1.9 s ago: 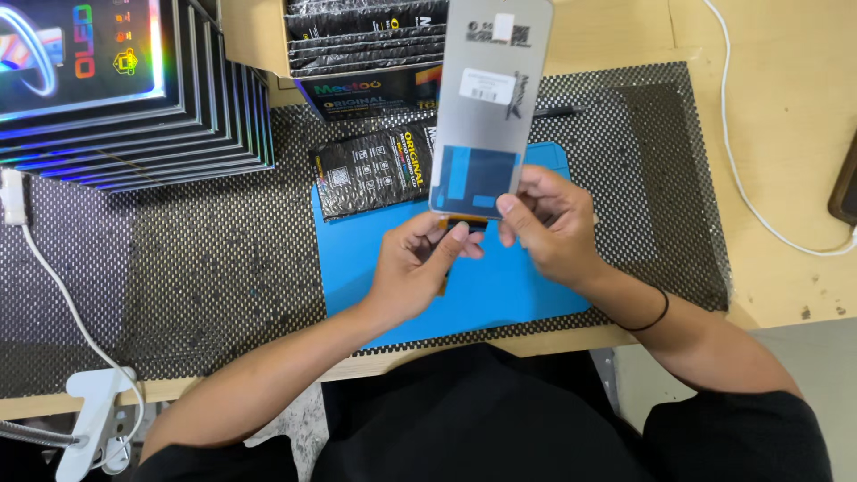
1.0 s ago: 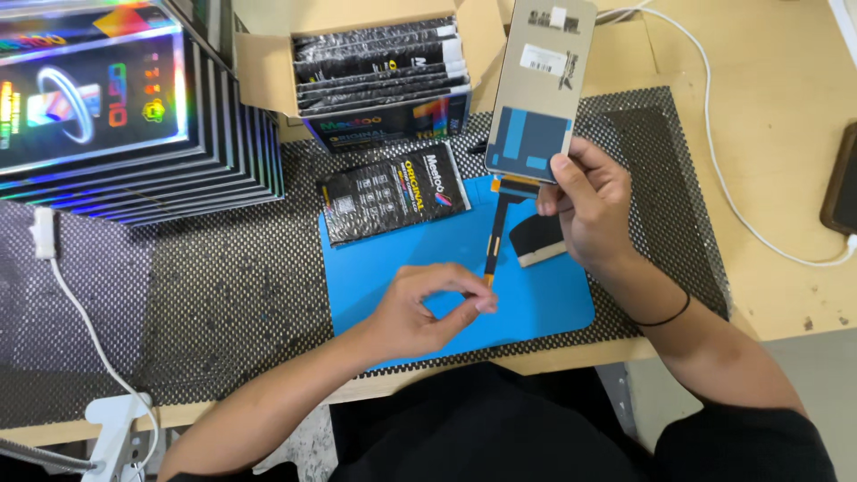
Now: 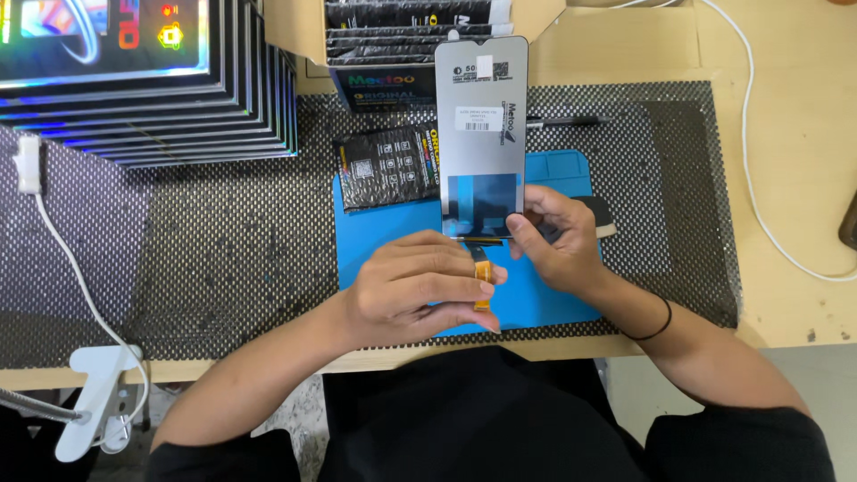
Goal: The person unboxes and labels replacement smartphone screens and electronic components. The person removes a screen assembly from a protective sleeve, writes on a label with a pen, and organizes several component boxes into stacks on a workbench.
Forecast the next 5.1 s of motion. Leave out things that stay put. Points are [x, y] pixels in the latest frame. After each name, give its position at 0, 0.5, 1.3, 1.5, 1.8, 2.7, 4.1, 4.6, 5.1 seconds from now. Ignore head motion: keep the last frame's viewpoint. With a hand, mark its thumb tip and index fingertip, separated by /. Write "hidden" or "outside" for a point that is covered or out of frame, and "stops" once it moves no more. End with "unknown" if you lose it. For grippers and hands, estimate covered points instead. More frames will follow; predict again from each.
smartphone screen assembly: [482, 138] [476, 159] [474, 245] [433, 208] [423, 189] [519, 201] [444, 113] [455, 118] [445, 116]
clear printed protective film: hidden hidden hidden hidden [423, 189] [519, 201] [552, 220] [548, 218] [526, 217]
left hand: [503, 322]/[495, 296] [499, 278]/[513, 242] [481, 262]/[482, 256] [386, 190]/[401, 179] [346, 158]/[364, 166] [505, 267]/[497, 238] [455, 223]/[418, 164] [461, 225]/[425, 168] [457, 220]/[424, 169]
right hand: [512, 217]/[501, 197] [526, 218]/[500, 208] [523, 248]/[488, 285] [487, 259]/[502, 233] [475, 259]/[475, 243] [560, 145]/[571, 144] [655, 201]/[657, 192] [648, 203]/[649, 194] [625, 219]/[624, 209]

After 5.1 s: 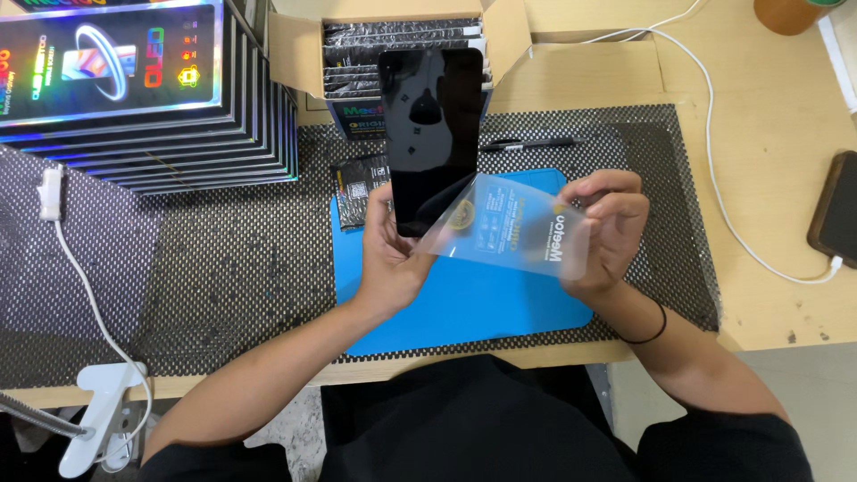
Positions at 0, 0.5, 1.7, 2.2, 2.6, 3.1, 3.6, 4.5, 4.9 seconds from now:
smartphone screen assembly: [431, 139] [427, 134] [420, 127] [452, 136] [497, 254] [495, 246] [495, 183] [490, 155] [492, 166]
clear printed protective film: [506, 225] [510, 225] [425, 289] [475, 220] [521, 209] [505, 204] [507, 180] [490, 155] [492, 166]
left hand: [445, 232]/[413, 187] [448, 230]/[413, 182] [436, 236]/[394, 171] [438, 228]/[426, 183] [447, 234]/[472, 221] [431, 212]/[464, 207] [430, 202]/[450, 192] [427, 218]/[449, 198] [437, 224]/[458, 202]
right hand: [593, 222]/[593, 215] [600, 222]/[599, 214] [436, 352]/[438, 372] [509, 263]/[510, 268] [584, 155]/[584, 165] [577, 160]/[576, 170] [587, 160]/[587, 162] [455, 248]/[442, 236] [522, 165]/[512, 160]

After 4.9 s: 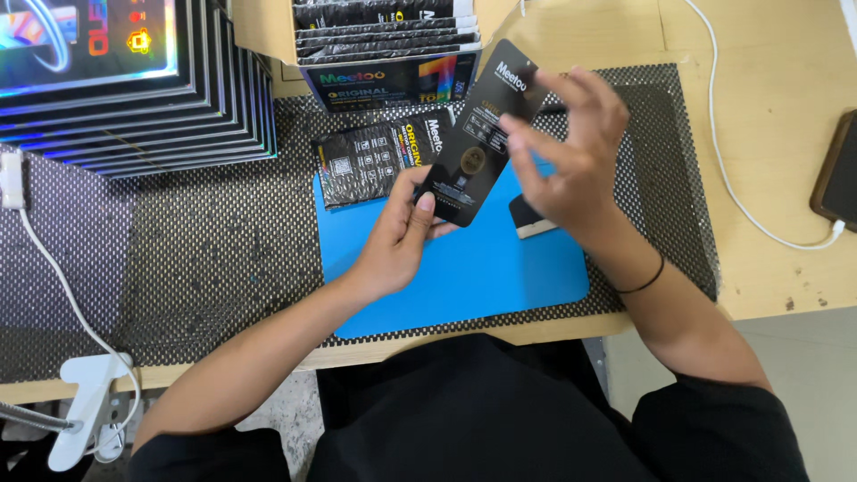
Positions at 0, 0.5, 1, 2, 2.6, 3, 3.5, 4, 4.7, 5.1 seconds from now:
smartphone screen assembly: [482, 134] [501, 143] [479, 192] [450, 229] stops
clear printed protective film: [482, 134] [501, 143] [479, 192] [454, 231] [453, 227] [452, 225] [452, 221] [453, 218] [448, 226] [448, 226]
black Meetoo bubble sleeve: [378, 158] [378, 158] [404, 153] [325, 178] stops
black felt-edged squeegee: [532, 217] [532, 217] [532, 217] [534, 217] [475, 276] [459, 282] [456, 282] [454, 279] [443, 168] [441, 166]
left hand: [425, 198]/[447, 174] [441, 208]/[461, 182] [413, 188]/[395, 123] [463, 195]/[463, 155] [463, 167]/[461, 153] [463, 170]/[463, 155] [471, 156]/[467, 146] [479, 157]/[466, 148] [416, 159]/[425, 154] [408, 162]/[414, 150]
right hand: [515, 131]/[503, 126] [560, 107]/[533, 95] [513, 147]/[508, 109] [545, 237]/[533, 199] [478, 295]/[461, 297] [462, 317]/[442, 311] [460, 317]/[444, 304] [459, 310]/[436, 296] [467, 185]/[427, 175] [464, 164]/[441, 158]

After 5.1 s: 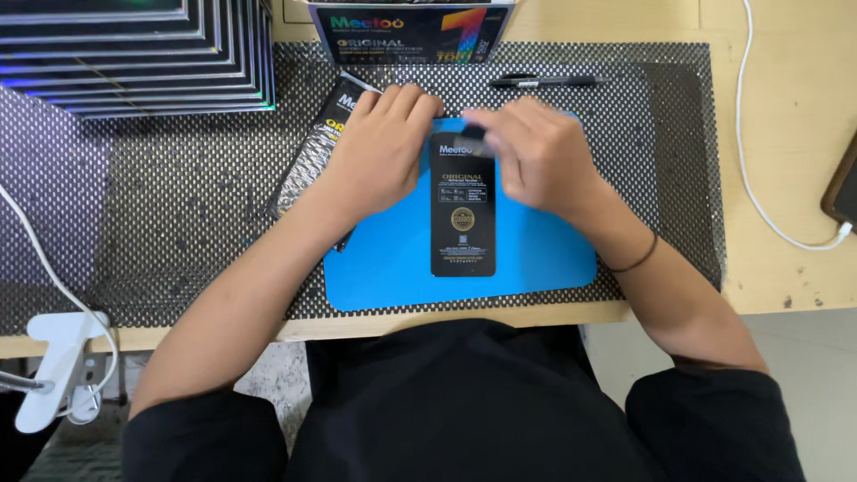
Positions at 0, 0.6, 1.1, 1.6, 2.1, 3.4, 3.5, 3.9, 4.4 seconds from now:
smartphone screen assembly: [462, 205] [462, 205] [462, 205] [466, 205] [442, 195] [527, 52] [524, 56] [519, 62] [514, 68]
clear printed protective film: [462, 205] [462, 205] [462, 205] [466, 205] [439, 194] hidden hidden hidden hidden
black felt-edged squeegee: [474, 138] [475, 239] [531, 253] [582, 211] stops
left hand: [425, 131]/[432, 118] [448, 157]/[460, 122] [448, 160]/[452, 131] [457, 170]/[425, 169] [448, 131]/[395, 172] [502, 200]/[514, 183] [494, 201]/[507, 187] [465, 185]/[486, 213] [489, 195]/[510, 200]
right hand: [487, 138]/[462, 129] [464, 230]/[437, 238] [495, 256]/[485, 271] [489, 185]/[500, 178] [491, 193]/[451, 152] [530, 134]/[520, 148] [531, 135]/[519, 150] [528, 132]/[512, 146] [518, 150]/[510, 165]

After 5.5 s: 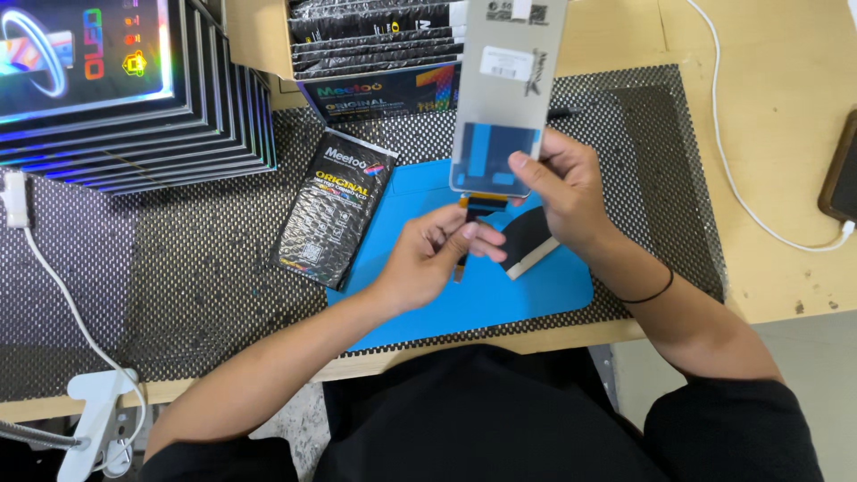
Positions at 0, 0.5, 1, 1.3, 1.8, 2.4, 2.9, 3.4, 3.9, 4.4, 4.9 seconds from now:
smartphone screen assembly: [506, 91] [575, 47] [561, 54] [554, 60] [550, 63] [474, 145] [446, 211] [446, 210] [461, 144] [418, 195] [454, 214]
black pen: [557, 114] [557, 114] [557, 114] [557, 114] [557, 114] [557, 114] [557, 114] [557, 114] [557, 114] [557, 114] [508, 119]
left hand: [477, 225]/[497, 219] [491, 247]/[491, 213] [497, 274]/[507, 258] [497, 281]/[502, 270] [496, 282]/[501, 273] [470, 245]/[480, 334] [472, 262]/[475, 253] [470, 266]/[469, 252] [441, 256]/[454, 214] [372, 135]/[374, 118] [411, 188]/[408, 172]
right hand: [512, 155]/[505, 165] [577, 97]/[565, 108] [567, 99]/[555, 105] [561, 103]/[550, 108] [558, 104]/[543, 108] [489, 207]/[489, 214] [484, 216]/[456, 248] [472, 232]/[471, 250] [462, 221]/[454, 205] [457, 243]/[451, 242] [530, 127]/[527, 104]

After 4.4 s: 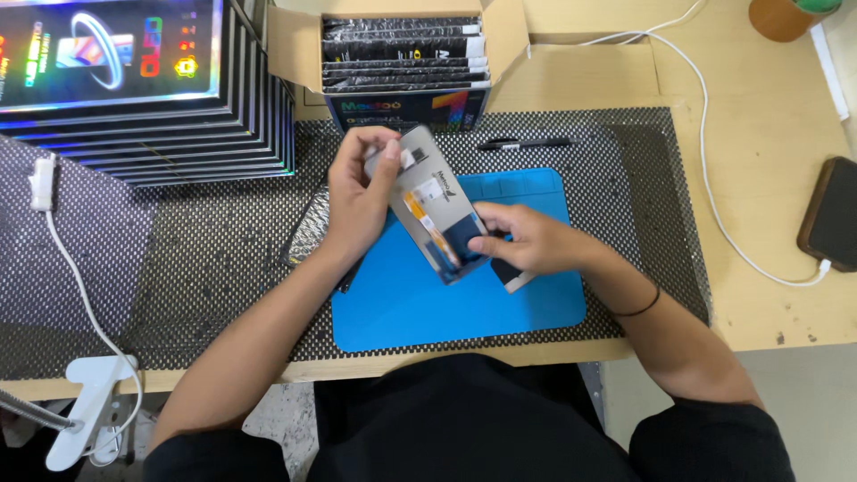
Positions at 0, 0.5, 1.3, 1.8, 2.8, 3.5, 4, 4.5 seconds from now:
smartphone screen assembly: [431, 204] [461, 226] [461, 237] [460, 240] [459, 240] [460, 241] stops
black pen: [525, 143] [516, 143] [525, 201] [511, 190] [507, 192] [507, 193] [509, 193] [513, 154]
left hand: [394, 146]/[397, 132] [423, 198]/[421, 184] [432, 221]/[429, 201] [427, 213]/[425, 201] [428, 213]/[429, 197] [427, 214]/[428, 199] [428, 213]/[429, 200] [436, 252]/[427, 201]
right hand: [465, 250]/[458, 249] [536, 152]/[534, 132] [471, 217]/[473, 214] [449, 207]/[471, 214] [450, 203]/[470, 215] [449, 202]/[473, 213] [450, 202]/[474, 213] [486, 170]/[504, 180]

